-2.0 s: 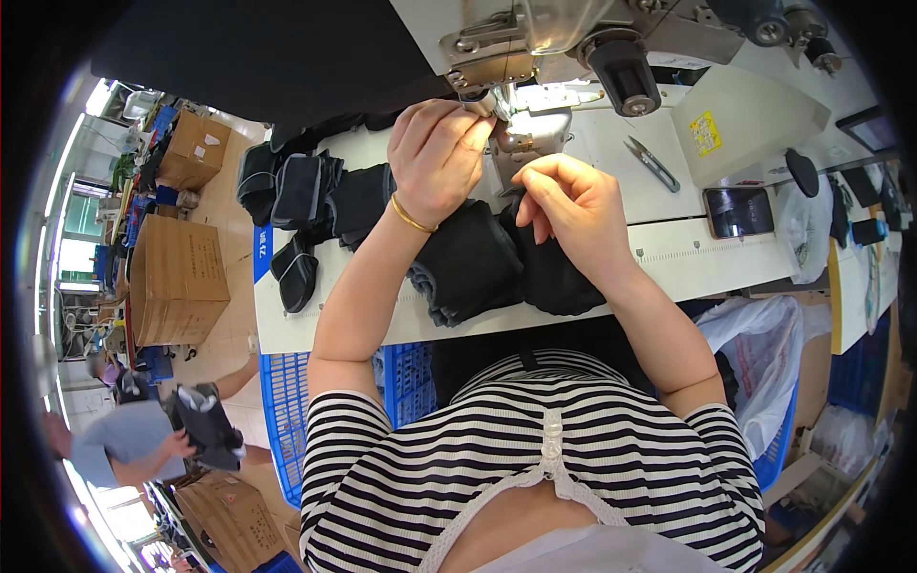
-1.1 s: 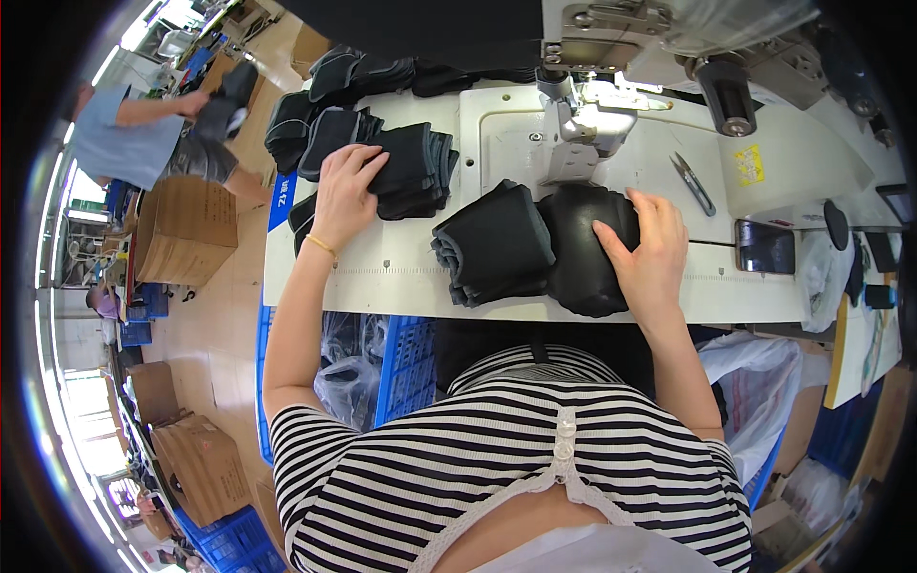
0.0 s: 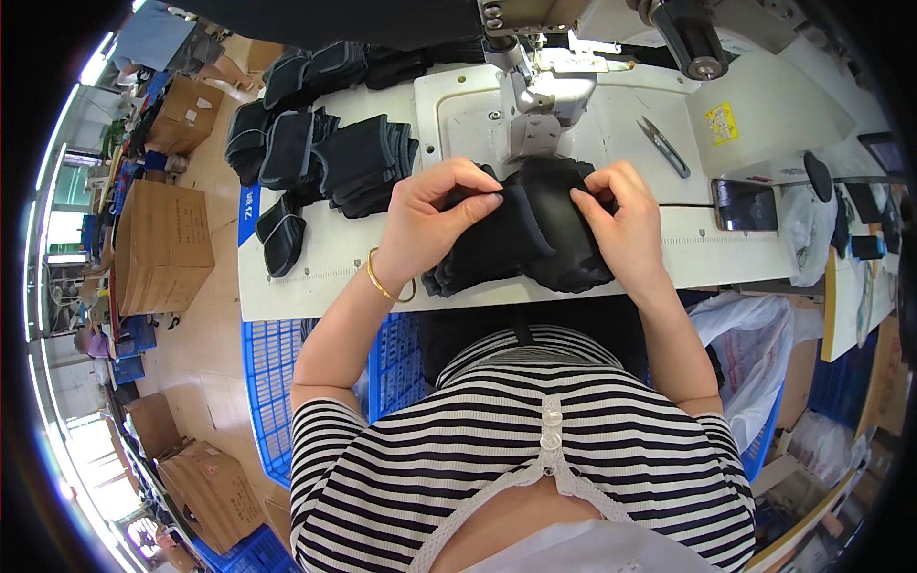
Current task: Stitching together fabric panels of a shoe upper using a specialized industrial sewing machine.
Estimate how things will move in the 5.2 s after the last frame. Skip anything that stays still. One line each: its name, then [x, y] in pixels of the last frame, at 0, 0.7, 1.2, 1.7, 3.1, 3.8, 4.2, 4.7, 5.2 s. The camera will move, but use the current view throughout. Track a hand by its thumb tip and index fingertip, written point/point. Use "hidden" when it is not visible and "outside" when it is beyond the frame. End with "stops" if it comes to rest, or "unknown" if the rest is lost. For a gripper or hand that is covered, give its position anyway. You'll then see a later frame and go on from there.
black fabric panel with grey edging: [499, 226] [535, 229] [537, 227] [537, 217] [503, 142] [505, 138] [501, 136] [493, 123] [495, 108]
glossy black leather panel: [563, 219] [589, 224] hidden hidden [512, 206] [510, 201] [506, 197] [497, 174] hidden
left hand: [492, 204]/[491, 195] [529, 192]/[519, 184] [544, 194]/[543, 178] [533, 174]/[529, 166] [499, 87]/[500, 76] [497, 83]/[494, 74] [497, 84]/[496, 74] [476, 64]/[480, 46] [476, 72]/[465, 48]
right hand: [575, 199]/[590, 189] [569, 202]/[566, 191] [566, 205]/[567, 196] [565, 204]/[567, 194] [562, 158]/[547, 160] [560, 171]/[542, 178] [556, 172]/[539, 180] [551, 143]/[533, 152] [542, 120]/[523, 125]

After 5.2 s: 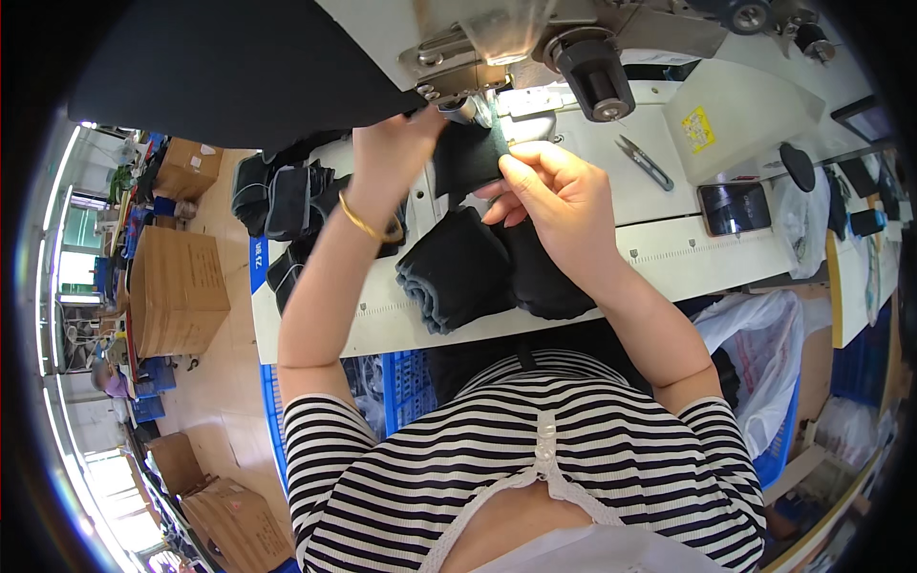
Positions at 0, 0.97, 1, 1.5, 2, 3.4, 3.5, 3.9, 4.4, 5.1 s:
black fabric panel with grey edging: [467, 156] [481, 142] [480, 142] [481, 139] [473, 143] [471, 139] [472, 139] [459, 146] [358, 214] [340, 212]
glossy black leather panel: [547, 278] [547, 278] [547, 278] [547, 278] [547, 278] [547, 278] [547, 278] [547, 278] [547, 278] [499, 274]
left hand: [451, 120]/[437, 97] [488, 184]/[495, 165] [488, 187]/[496, 166] [489, 193]/[506, 169] [469, 187]/[487, 164] [460, 141]/[470, 125] [461, 138]/[469, 125] [460, 143]/[455, 120] [334, 211]/[338, 173] [472, 235]/[460, 214]
right hand: [511, 163]/[496, 168] [520, 170]/[511, 178] [520, 170]/[511, 179] [520, 167]/[512, 181] [513, 168]/[508, 187] [501, 183]/[492, 199] [503, 186]/[493, 201] [538, 202]/[539, 197] [558, 236]/[584, 197] [582, 225]/[589, 212]

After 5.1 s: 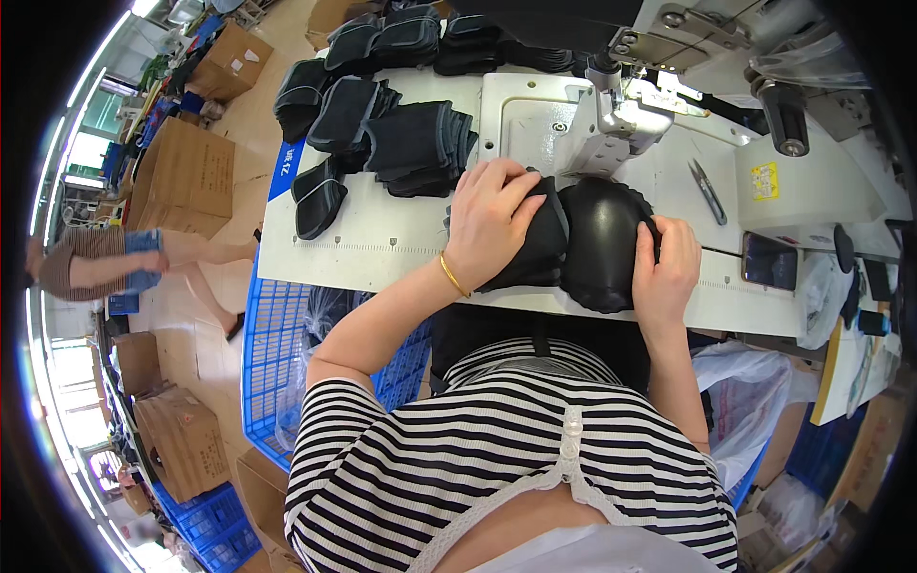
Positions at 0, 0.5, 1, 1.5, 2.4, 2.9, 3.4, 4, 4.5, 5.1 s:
black fabric panel with grey edging: [527, 236] [530, 237] [597, 245] [601, 243] [593, 192] [591, 190] [584, 158] [584, 155] [582, 152] [594, 151]
glossy black leather panel: [602, 244] [607, 245] [678, 253] [684, 250] [669, 193] [639, 207] [609, 221] hidden hidden [619, 210]
left hand: [536, 201]/[531, 177] [532, 192]/[538, 181] [586, 206]/[591, 197] [600, 203]/[603, 191] [579, 152]/[579, 136] [580, 137]/[580, 123] [588, 103]/[587, 94] [582, 99]/[581, 85] [578, 93]/[574, 78] [585, 101]/[580, 93]
right hand: [643, 227]/[654, 217] [658, 224]/[663, 213] [622, 221]/[623, 205] [626, 218]/[626, 205] [626, 230]/[627, 218] [628, 220]/[617, 220] [630, 189]/[608, 193] [630, 188]/[609, 191] [626, 187]/[608, 188] [623, 195]/[602, 198]

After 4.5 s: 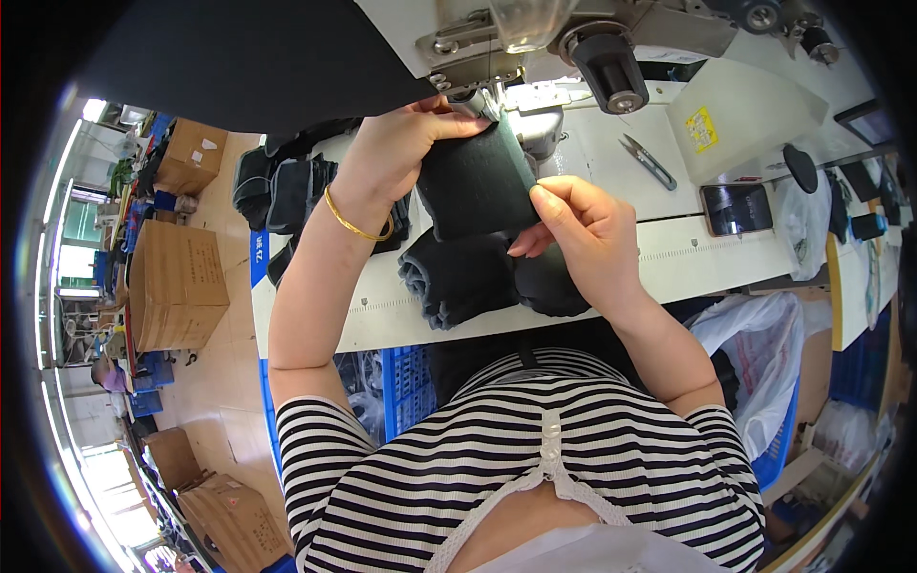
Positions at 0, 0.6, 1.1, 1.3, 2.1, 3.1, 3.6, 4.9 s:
black fabric panel with grey edging: [477, 180] [492, 176] [479, 172] [476, 165] [464, 147] [487, 134] [490, 131] [485, 119]
glossy black leather panel: hidden [486, 237] [473, 234] [473, 223] [461, 191] hidden hidden hidden
left hand: [472, 120]/[468, 104] [476, 127]/[471, 120] [468, 120]/[464, 107] [466, 112]/[462, 96] [441, 89]/[445, 74] [486, 181]/[499, 153] [492, 186]/[514, 164] [472, 151]/[481, 123]
right hand: [537, 195]/[523, 201] [537, 205]/[522, 213] [532, 199]/[515, 203] [529, 187]/[512, 192] [514, 154]/[498, 158] [525, 161]/[514, 166] [524, 162]/[518, 175] [514, 167]/[502, 181]

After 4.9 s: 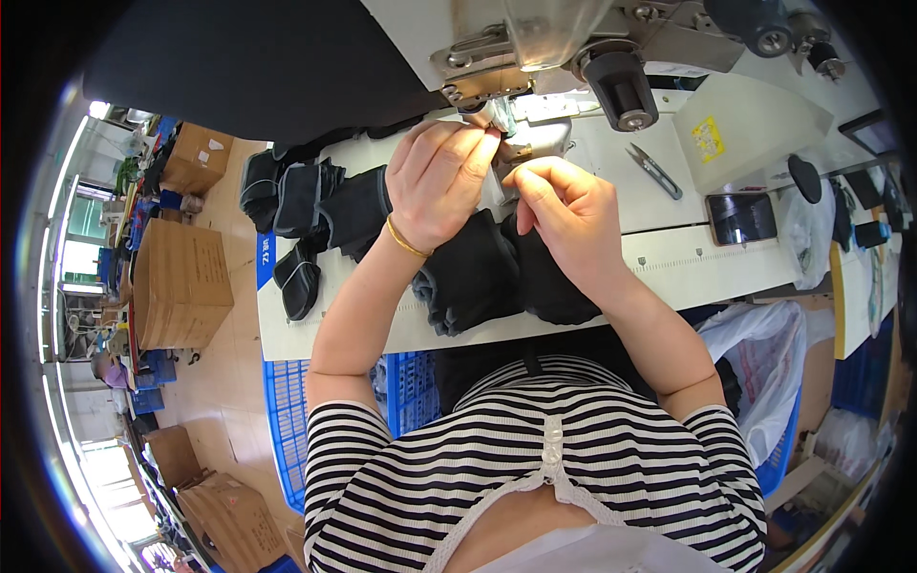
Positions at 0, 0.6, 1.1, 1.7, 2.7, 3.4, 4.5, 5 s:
black fabric panel with grey edging: [496, 132] [491, 133] [472, 151] [353, 208] stops
black fabric panel with grey edging: [471, 272] [471, 272] [471, 272] [471, 272] [523, 275] [527, 275] [496, 219] [489, 195]
glossy black leather panel: [553, 284] [553, 284] [553, 284] [544, 264] [559, 279] hidden [502, 289] [493, 261]
left hand: [481, 160]/[490, 133] [480, 144]/[485, 128] [471, 155]/[463, 115] [387, 243]/[386, 205] [520, 250]/[516, 235] [529, 235]/[524, 220] [494, 162]/[497, 153] [492, 131]/[492, 124]
right hand: [523, 177]/[510, 190] [523, 185]/[511, 198] [564, 239]/[592, 203] [581, 240]/[602, 213] [551, 240]/[546, 226] [553, 236]/[548, 229] [546, 223]/[537, 227] [541, 196]/[527, 201]

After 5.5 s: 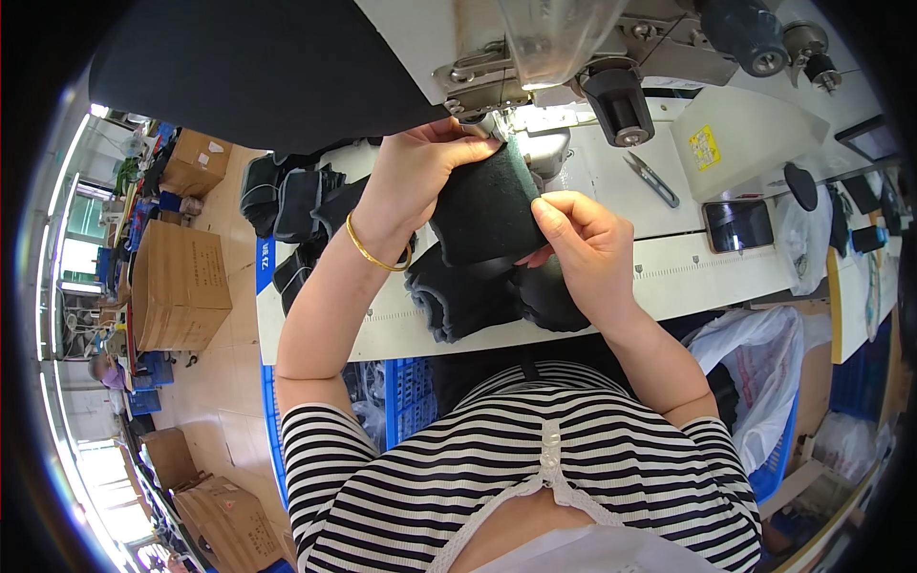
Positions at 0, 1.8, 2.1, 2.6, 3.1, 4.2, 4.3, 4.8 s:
black fabric panel with grey edging: [484, 203] [471, 190] [468, 179] [497, 159] [509, 165] [497, 156] [493, 154] [496, 147]
left hand: [486, 147]/[492, 129] [478, 134]/[476, 114] [458, 114]/[466, 92] [489, 163]/[463, 123] [498, 188]/[502, 161] [486, 199]/[507, 181] [484, 198]/[507, 182] [481, 193]/[496, 159]
right hand: [538, 206]/[524, 211] [531, 197]/[514, 205] [527, 181]/[510, 191] [520, 174]/[502, 180] [530, 188]/[518, 183] [530, 186]/[527, 205] [528, 183]/[524, 203] [523, 174]/[511, 189]

